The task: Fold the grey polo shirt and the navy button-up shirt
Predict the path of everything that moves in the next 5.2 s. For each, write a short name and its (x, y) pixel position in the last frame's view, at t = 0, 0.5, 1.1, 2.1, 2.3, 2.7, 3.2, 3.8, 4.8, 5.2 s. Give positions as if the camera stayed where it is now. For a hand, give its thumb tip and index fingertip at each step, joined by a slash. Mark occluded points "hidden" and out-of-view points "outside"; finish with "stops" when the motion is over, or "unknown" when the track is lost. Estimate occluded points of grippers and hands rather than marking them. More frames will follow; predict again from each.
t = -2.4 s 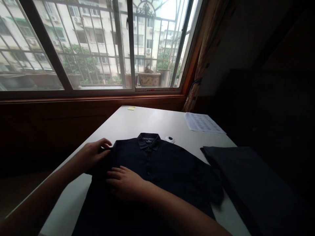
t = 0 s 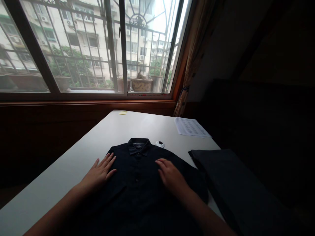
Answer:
left hand: (116, 169)/(117, 157) (146, 162)/(148, 160) (171, 156)/(172, 154) (170, 167)/(173, 162) (168, 161)/(169, 161) (166, 147)/(164, 150) (166, 154)/(170, 147) (170, 166)/(176, 158) (117, 148)/(116, 143) (114, 145)/(113, 145)
right hand: (161, 171)/(155, 163) (200, 187)/(200, 189) (203, 194)/(200, 183) (205, 170)/(202, 169) (200, 163)/(198, 159) (157, 204)/(153, 182) (187, 221)/(179, 195) (179, 212)/(174, 188) (196, 212)/(195, 196) (195, 200)/(190, 187)

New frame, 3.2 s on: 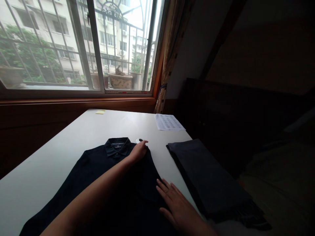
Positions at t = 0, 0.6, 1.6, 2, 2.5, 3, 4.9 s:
navy button-up shirt: (109, 197) (112, 197) (114, 199) (111, 198) (108, 186) (112, 176) (112, 185)
left hand: (145, 150)/(149, 143) (149, 162)/(154, 153) (91, 152)/(90, 147) (89, 149)/(88, 149) (71, 141)/(69, 141) (61, 143)/(59, 137) (11, 185)/(6, 178)
right hand: (163, 209)/(155, 188) (156, 203)/(152, 182) (170, 199)/(170, 185) (170, 188)/(166, 178) (148, 153)/(147, 148) (137, 140)/(135, 136) (166, 200)/(160, 197)

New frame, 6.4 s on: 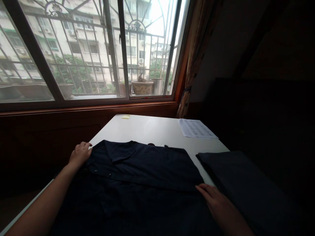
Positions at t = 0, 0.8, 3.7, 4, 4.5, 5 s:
navy button-up shirt: (138, 187) (133, 191) (145, 194) (145, 188) stops
left hand: (92, 149)/(92, 147) (123, 151)/(122, 143) (67, 171)/(70, 167) (96, 160)/(97, 158) (96, 162)/(98, 161) (96, 157)/(97, 156)
right hand: (213, 199)/(196, 188) (159, 158)/(162, 149) (235, 171)/(228, 168) (196, 160)/(194, 160) (154, 160)/(153, 156) (132, 159)/(133, 158)

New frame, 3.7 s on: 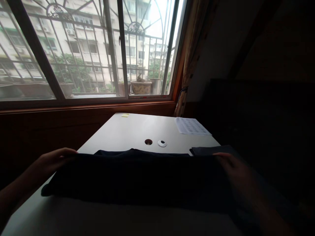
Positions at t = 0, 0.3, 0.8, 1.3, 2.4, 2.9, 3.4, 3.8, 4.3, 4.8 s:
navy button-up shirt: (143, 180) (143, 178) (141, 178) (141, 179) (142, 176) (141, 174) (141, 175) (141, 174) (140, 173) (138, 172)
left hand: (74, 158)/(76, 157) (98, 152)/(99, 151) (99, 153)/(100, 153) (98, 149)/(99, 149) (137, 148)/(137, 150) (140, 147)/(141, 143) (136, 178)/(140, 164) (139, 170)/(142, 157) (130, 155)/(131, 146) (116, 168)/(118, 157)
right hand: (219, 157)/(215, 157) (189, 152)/(187, 153) (151, 152)/(150, 149) (131, 152)/(132, 152) (187, 152)/(187, 155) (183, 154)/(179, 148) (172, 182)/(172, 168) (176, 174)/(178, 162) (179, 162)/(181, 153) (136, 182)/(135, 166)

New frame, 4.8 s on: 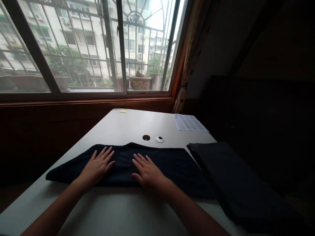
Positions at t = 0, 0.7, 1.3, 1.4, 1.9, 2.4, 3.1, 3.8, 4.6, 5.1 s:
navy button-up shirt: (135, 167) (137, 169) (135, 168) (134, 168) (131, 168) (110, 167) (116, 176) (135, 178) (144, 166) (152, 156)
left hand: (113, 163)/(115, 152) (107, 158)/(108, 148) (66, 171)/(69, 159) (65, 171)/(67, 161) (55, 170)/(57, 166) (56, 171)/(56, 167) unknown
right hand: (133, 176)/(132, 161) (196, 191)/(193, 177) (198, 179)/(204, 180) (198, 179)/(204, 180) (191, 150)/(193, 147) (68, 186)/(62, 169) (163, 167)/(158, 165) (157, 186)/(144, 173) (190, 131)/(192, 128) (202, 110)/(199, 111)

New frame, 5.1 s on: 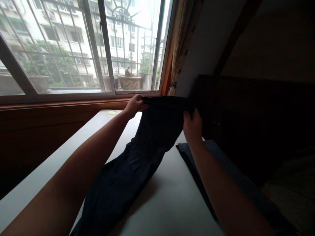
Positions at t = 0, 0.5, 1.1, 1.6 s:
navy button-up shirt: (139, 161) (109, 184) (106, 196) (113, 191)
right hand: (186, 111)/(184, 111) (99, 223)/(87, 220) (151, 178)/(145, 173) (158, 190)/(151, 188)

